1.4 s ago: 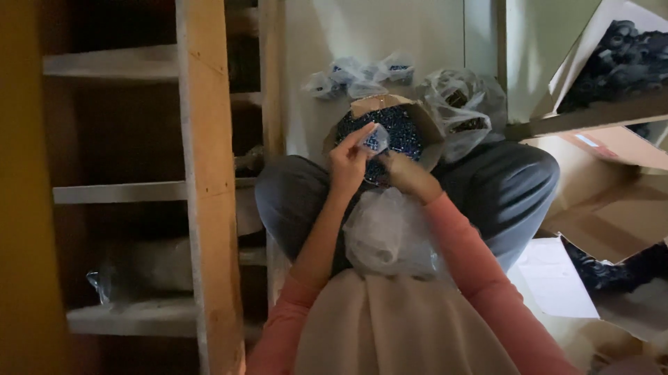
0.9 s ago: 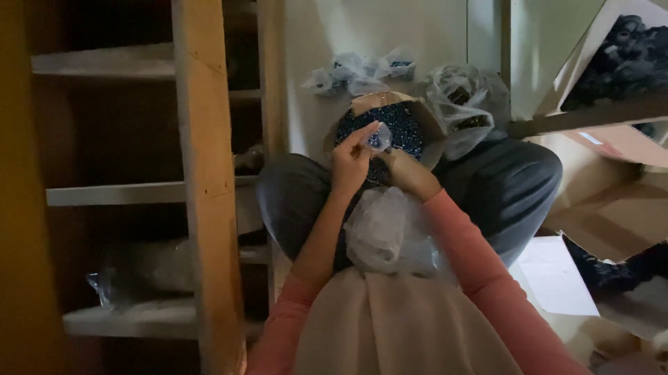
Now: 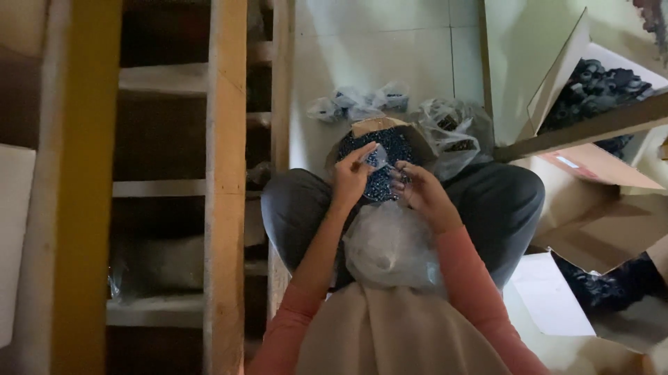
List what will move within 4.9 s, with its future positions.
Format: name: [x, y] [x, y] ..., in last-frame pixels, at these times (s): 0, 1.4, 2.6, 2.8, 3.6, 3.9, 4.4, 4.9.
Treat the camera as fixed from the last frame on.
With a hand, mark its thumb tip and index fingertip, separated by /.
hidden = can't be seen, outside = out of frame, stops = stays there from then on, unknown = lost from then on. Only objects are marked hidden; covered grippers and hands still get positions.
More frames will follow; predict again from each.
right hand: [405, 170]/[398, 166] [390, 155]/[387, 142] [410, 159]/[397, 156] [405, 163]/[397, 166] [405, 166]/[400, 159] [390, 163]/[386, 147] [410, 169]/[402, 164] [389, 143]/[377, 147]

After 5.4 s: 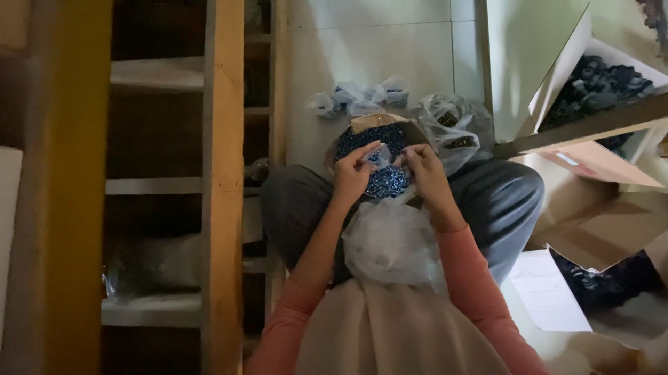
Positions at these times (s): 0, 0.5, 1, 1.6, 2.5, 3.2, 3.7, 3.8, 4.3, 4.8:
right hand: [410, 150]/[404, 150] [408, 166]/[402, 145] [393, 153]/[397, 140] [381, 160]/[387, 141] [378, 198]/[369, 171] [384, 185]/[384, 179] [413, 161]/[407, 162] [412, 162]/[407, 163] [389, 156]/[388, 150] [406, 165]/[398, 156]

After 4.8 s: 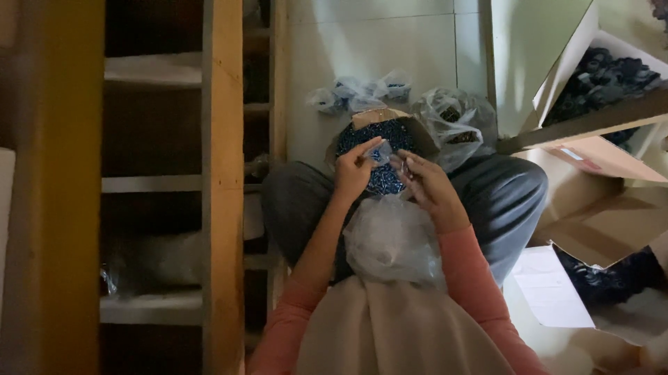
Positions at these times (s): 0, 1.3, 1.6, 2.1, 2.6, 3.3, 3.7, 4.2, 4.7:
right hand: [407, 160]/[400, 151] [397, 146]/[392, 125] [412, 143]/[408, 125] [404, 139]/[400, 119] [406, 134]/[400, 117] [391, 141]/[383, 120] [381, 143]/[371, 122] [380, 145]/[373, 121] [368, 153]/[360, 125]

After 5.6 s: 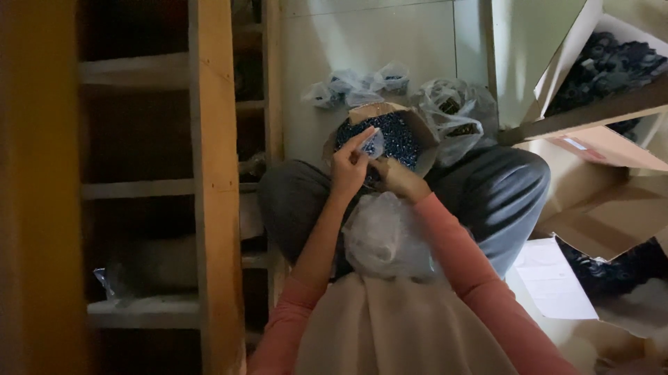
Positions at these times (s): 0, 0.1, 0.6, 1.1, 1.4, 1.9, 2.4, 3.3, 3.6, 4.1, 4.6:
right hand: [371, 185]/[365, 166] [369, 186]/[365, 169] [380, 176]/[378, 167] [400, 151]/[398, 150] [383, 151]/[386, 135] [406, 154]/[397, 150] [387, 145]/[383, 139] [396, 153]/[389, 136] [399, 150]/[398, 144] [392, 155]/[382, 140] [389, 150]/[390, 138]

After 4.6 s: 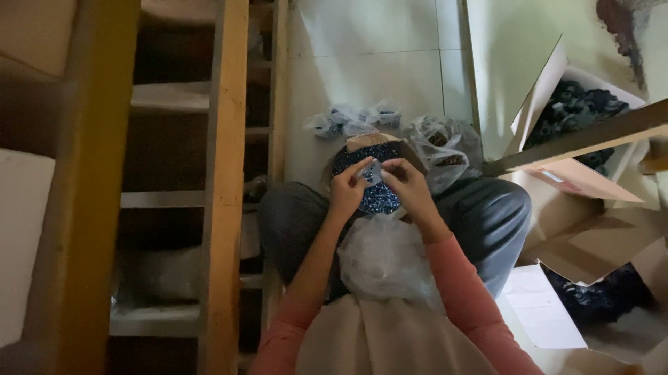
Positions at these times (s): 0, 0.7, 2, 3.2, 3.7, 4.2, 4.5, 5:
right hand: [382, 175]/[383, 165] [397, 174]/[388, 159] [369, 211]/[370, 191] [388, 173]/[378, 179] [378, 171]/[374, 164] [369, 163]/[371, 158] [380, 171]/[377, 160] [377, 163]/[373, 155]

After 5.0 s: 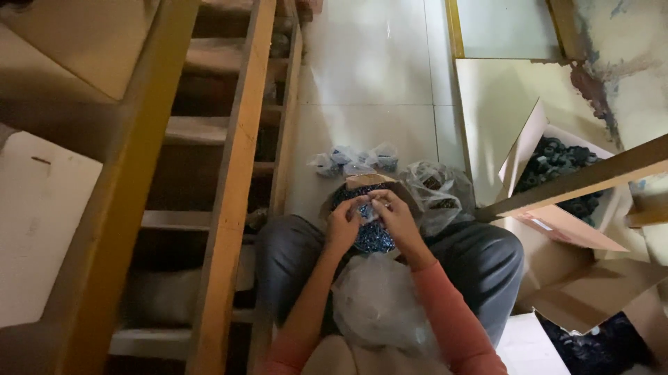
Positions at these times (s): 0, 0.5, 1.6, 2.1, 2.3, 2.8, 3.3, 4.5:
right hand: [374, 201]/[370, 194] [380, 199]/[384, 194] [374, 208]/[370, 193] [389, 201]/[387, 197] [382, 197]/[379, 192] [392, 225]/[389, 203] [375, 211]/[369, 193] [380, 231]/[381, 222]

